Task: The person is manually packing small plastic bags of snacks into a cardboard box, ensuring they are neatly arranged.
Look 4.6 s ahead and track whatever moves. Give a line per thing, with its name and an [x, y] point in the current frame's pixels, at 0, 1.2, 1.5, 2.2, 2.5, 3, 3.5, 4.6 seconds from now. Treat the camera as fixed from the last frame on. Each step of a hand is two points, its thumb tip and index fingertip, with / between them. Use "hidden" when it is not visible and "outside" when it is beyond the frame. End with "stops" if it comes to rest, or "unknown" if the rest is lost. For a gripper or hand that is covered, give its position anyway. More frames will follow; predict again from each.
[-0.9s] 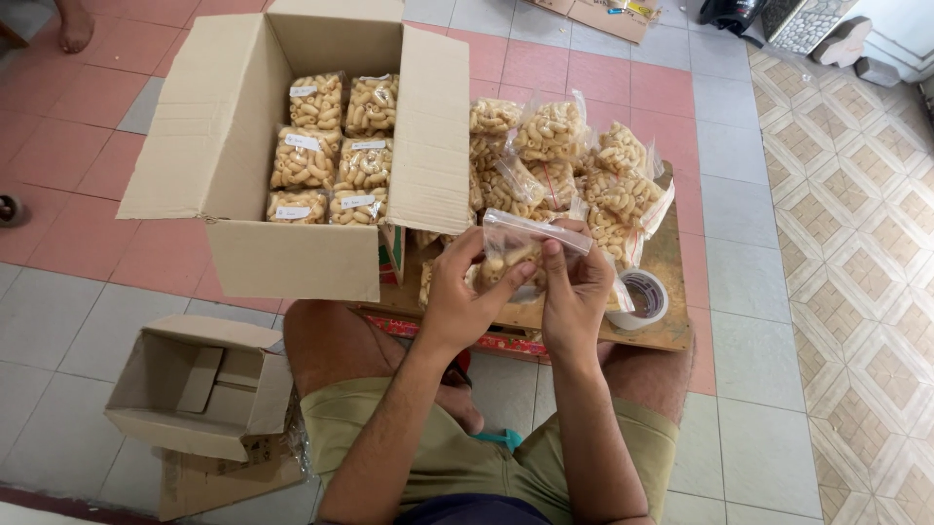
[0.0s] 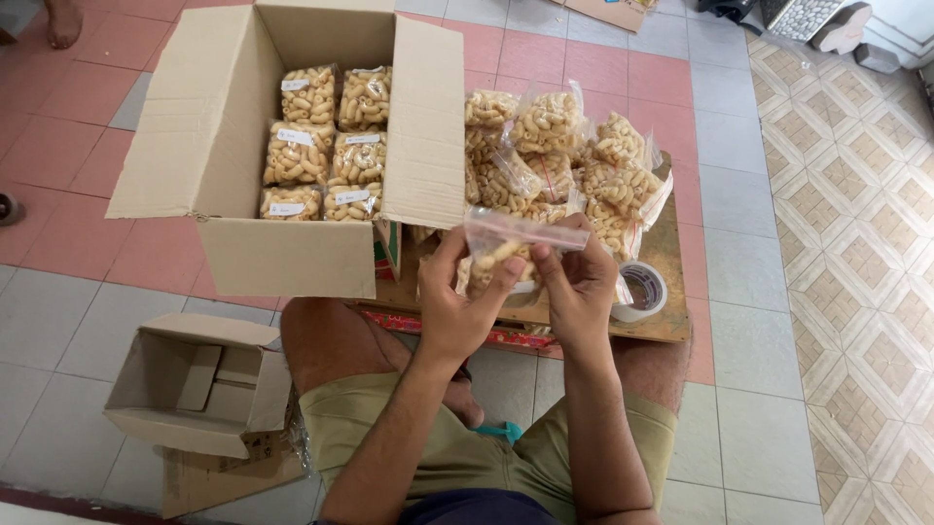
clear zip bag of snacks: [512, 254] [509, 259] [515, 271] [471, 277] [445, 270] [463, 288] [520, 284] [441, 266]
left hand: [517, 257]/[510, 238] [504, 250]/[502, 259] [488, 261]/[486, 256] [437, 270]/[396, 266] [413, 268]/[374, 260] [434, 261]/[405, 242] [521, 349]/[498, 260] [450, 290]/[414, 240]
right hand: [532, 246]/[527, 241] [525, 252]/[532, 237] [552, 249]/[582, 222] [466, 321]/[487, 254] [463, 303]/[486, 243] [441, 331]/[460, 271] [491, 310]/[545, 256] [442, 291]/[433, 238]

